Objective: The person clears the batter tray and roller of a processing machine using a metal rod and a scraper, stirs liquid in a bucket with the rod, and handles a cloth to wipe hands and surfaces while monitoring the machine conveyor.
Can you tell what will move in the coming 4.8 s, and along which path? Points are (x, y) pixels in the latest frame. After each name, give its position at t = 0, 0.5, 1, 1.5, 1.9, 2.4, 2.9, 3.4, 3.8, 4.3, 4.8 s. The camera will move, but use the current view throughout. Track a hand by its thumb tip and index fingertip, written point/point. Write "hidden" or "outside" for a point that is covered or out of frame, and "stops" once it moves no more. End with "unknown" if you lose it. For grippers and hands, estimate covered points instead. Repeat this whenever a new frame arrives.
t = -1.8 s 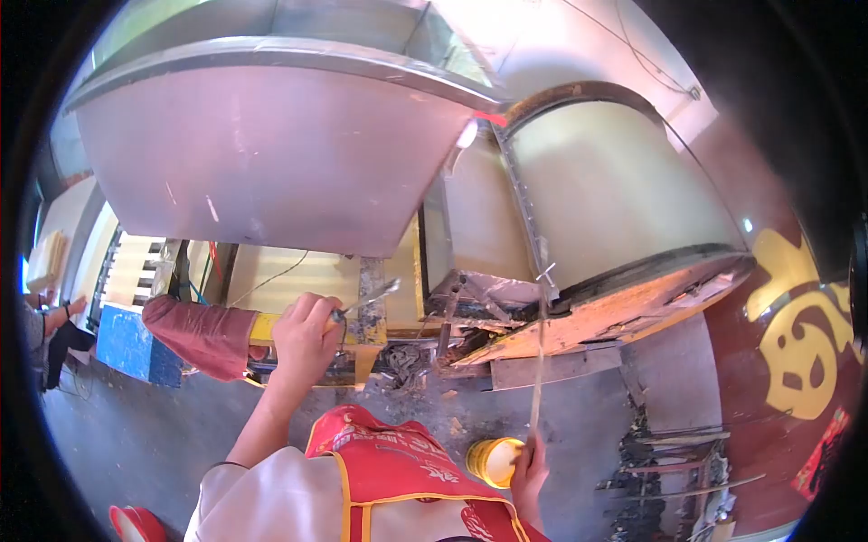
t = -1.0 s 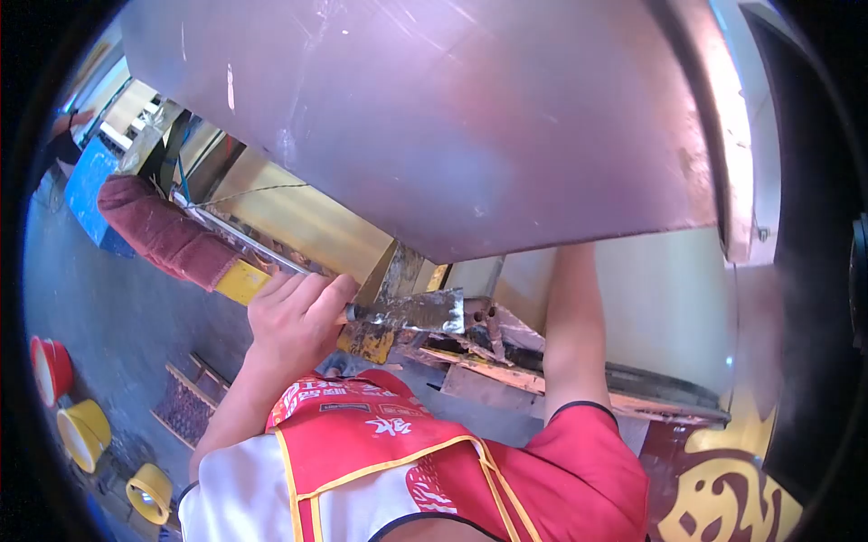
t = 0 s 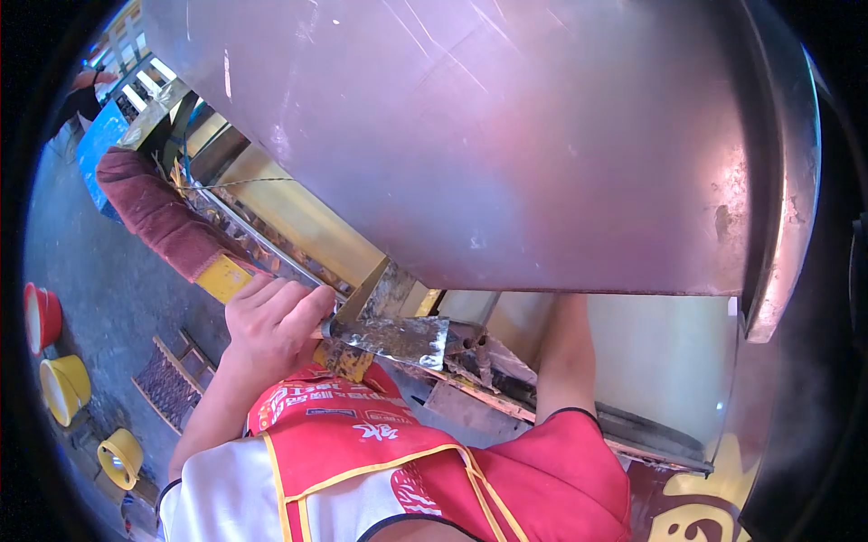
long flat metal rod: hidden hidden hidden hidden (587, 251) (596, 260) (570, 363) (531, 496) (422, 522) (388, 485) (389, 493)
metal scraper with wooden handle: (361, 335) (363, 335) (361, 335) (361, 335) (362, 332) (366, 333) (373, 338) (357, 329) (344, 315) (333, 258) (323, 222)
left hand: (314, 326)/(321, 297) (314, 326)/(323, 301) (316, 325)/(326, 299) (306, 328)/(324, 301) (311, 329)/(327, 305) (314, 327)/(330, 312) (317, 334)/(332, 319) (320, 330)/(329, 318) (330, 320)/(329, 304) (320, 289)/(317, 256) (312, 261)/(300, 221)
right hand: (568, 250)/(566, 248) (573, 248)/(571, 247) (574, 238)/(571, 238) (572, 252)/(576, 244) (574, 259)/(584, 249) (574, 307)/(584, 292) (531, 446)/(541, 425) outside outside (373, 497)/(370, 495) (378, 504)/(379, 501)

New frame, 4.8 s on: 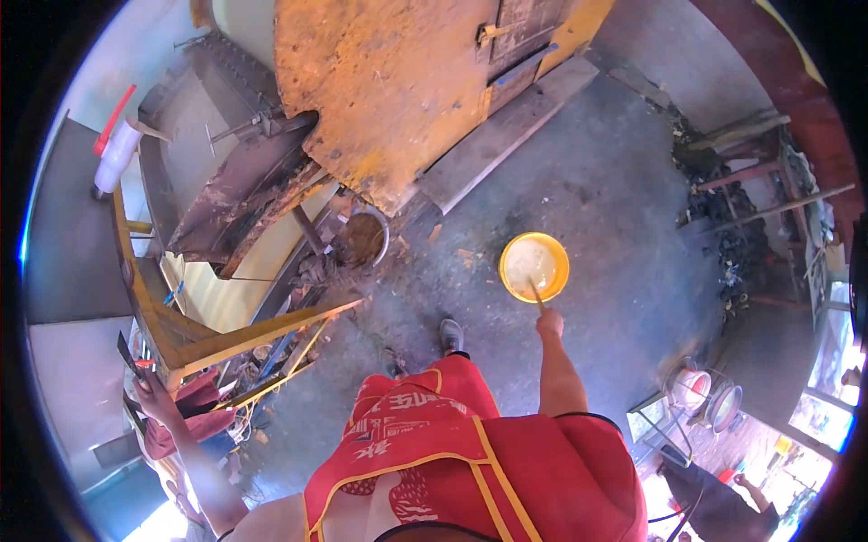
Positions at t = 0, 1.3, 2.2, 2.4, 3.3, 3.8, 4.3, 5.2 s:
long flat metal rod: (537, 297) (532, 285) (527, 295) (507, 299) hidden hidden hidden hidden
metal scraper with wooden handle: (133, 363) (133, 365) (140, 369) (142, 373) (203, 457) (193, 464) (178, 443) (132, 366)
left hand: (147, 370)/(140, 370) (146, 370)/(139, 372) (145, 372)/(143, 373) (148, 373)/(145, 374) (206, 455)/(205, 452) (212, 468)/(197, 457) (177, 472)/(164, 457) (187, 470)/(194, 469)
right hand: (542, 318)/(542, 314) (550, 305)/(549, 302) (537, 317)/(539, 316) (503, 318)/(506, 311) (210, 469)/(197, 454) (195, 478)/(188, 469) (185, 451)/(180, 443) (154, 379)/(136, 366)

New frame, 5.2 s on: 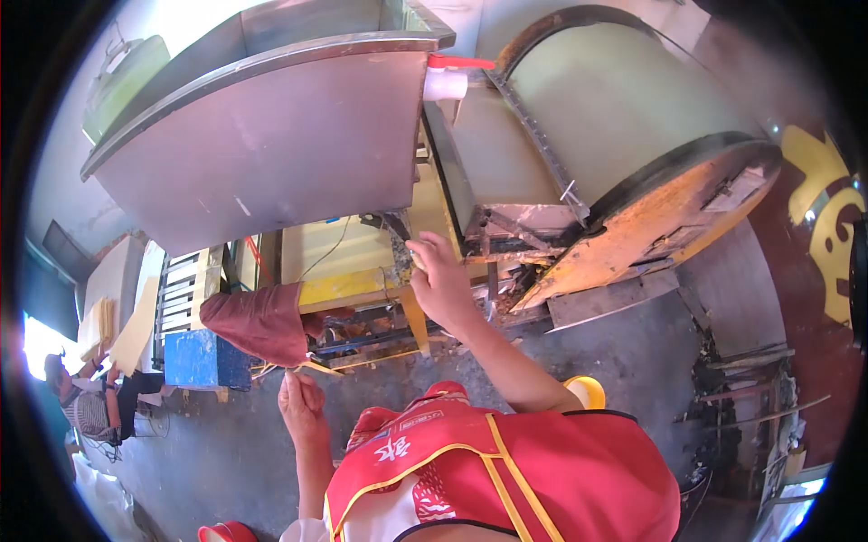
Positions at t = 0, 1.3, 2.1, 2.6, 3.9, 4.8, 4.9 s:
metal scraper with wooden handle: (404, 237) (448, 262) (509, 287) (539, 216) hidden hidden hidden
left hand: (289, 375)/(308, 382) (178, 320)/(187, 300) (261, 312)/(237, 284) (335, 279)/(331, 255) (352, 255)/(341, 237) stops
right hand: (421, 271)/(414, 243) (467, 294)/(462, 275) (530, 305)/(525, 298) (565, 232)/(562, 213) (551, 197)/(553, 198) (546, 201)/(546, 199) (543, 198)/(545, 195)

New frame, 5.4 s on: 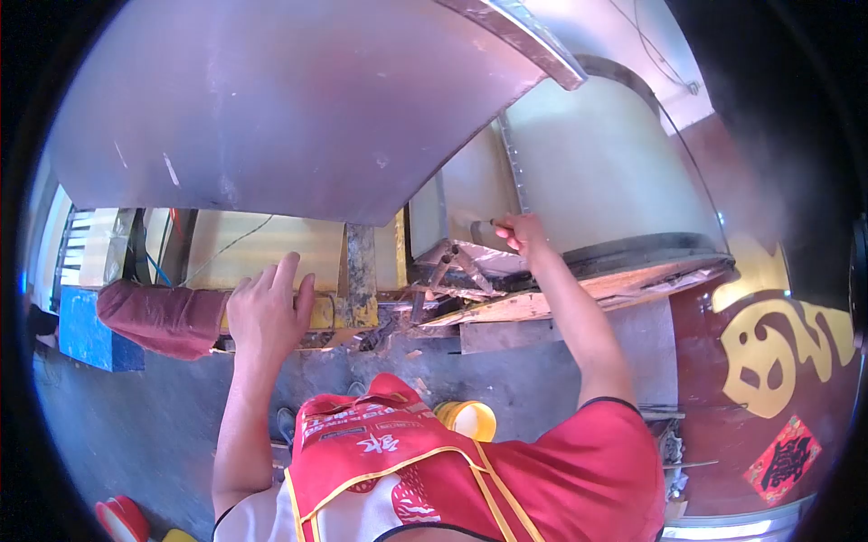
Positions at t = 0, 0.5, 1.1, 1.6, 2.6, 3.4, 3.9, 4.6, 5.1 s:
metal scraper with wooden handle: (488, 225) (494, 206) (484, 227) (483, 229) (476, 243) (500, 247) (489, 269) (516, 356) (484, 429)
left hand: (305, 279)/(293, 258) (307, 280)/(295, 262) (307, 283)/(296, 264) (306, 282)/(296, 264) (307, 283)/(297, 267) (309, 287)/(296, 271) (309, 287)/(299, 272) (317, 296)/(306, 278) (300, 276)/(287, 260)
right hand: (502, 216)/(499, 220) (505, 218)/(502, 220) (509, 248)/(491, 246) (491, 250)/(479, 248) (488, 260)/(469, 267) (506, 266)/(487, 268) (500, 286)/(484, 287) (521, 376)/(504, 372) (485, 426)/(476, 434)

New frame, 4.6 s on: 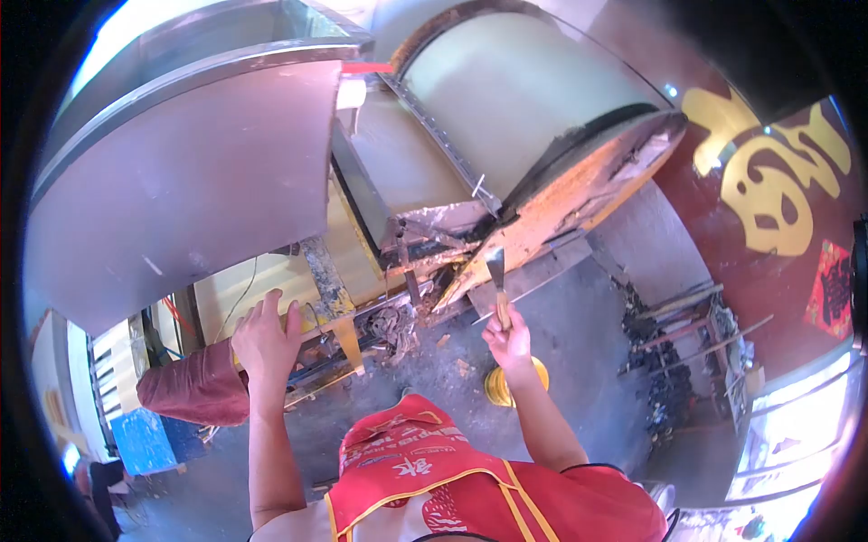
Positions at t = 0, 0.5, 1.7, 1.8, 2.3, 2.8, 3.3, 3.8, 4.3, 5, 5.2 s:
metal scraper with wooden handle: (499, 287) (524, 376) (481, 380) (480, 370) (477, 337) (458, 272) (443, 272) (424, 270) (420, 263) (429, 255) (395, 262)
left hand: (292, 305)/(278, 296) (279, 300)/(266, 293) (219, 317)/(208, 293) (212, 318)/(201, 293) (281, 294)/(272, 302) (289, 297)/(279, 302) (295, 307)/(278, 307) (295, 313)/(277, 317) (293, 311)/(277, 314) (297, 311)/(278, 318) (304, 328)/(279, 316)
right hand: (513, 304)/(495, 307) (525, 372)/(520, 382) (485, 380)/(483, 384) (484, 373)/(483, 375) (489, 347)/(491, 341) (472, 293)/(473, 282) (446, 283)/(452, 274) (425, 276)/(434, 270) (429, 266)/(439, 259) (451, 243)/(449, 231) (412, 251)/(408, 236)

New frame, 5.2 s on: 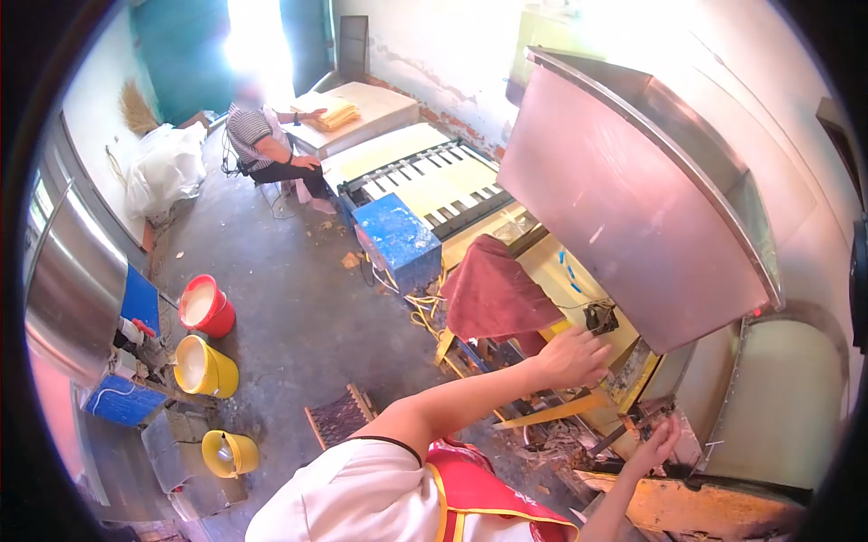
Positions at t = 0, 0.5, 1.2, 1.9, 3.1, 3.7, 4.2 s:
left hand: (601, 374)/(601, 352) (454, 378)/(468, 362) (321, 372)/(323, 375) (299, 363)/(300, 367) (301, 241)/(302, 242) stops
right hand: (665, 424)/(671, 416) (610, 334)/(614, 322) (499, 241)/(508, 225) (506, 234)/(515, 219) (531, 250)/(544, 258) (511, 238)/(534, 245) (504, 228)/(524, 237)

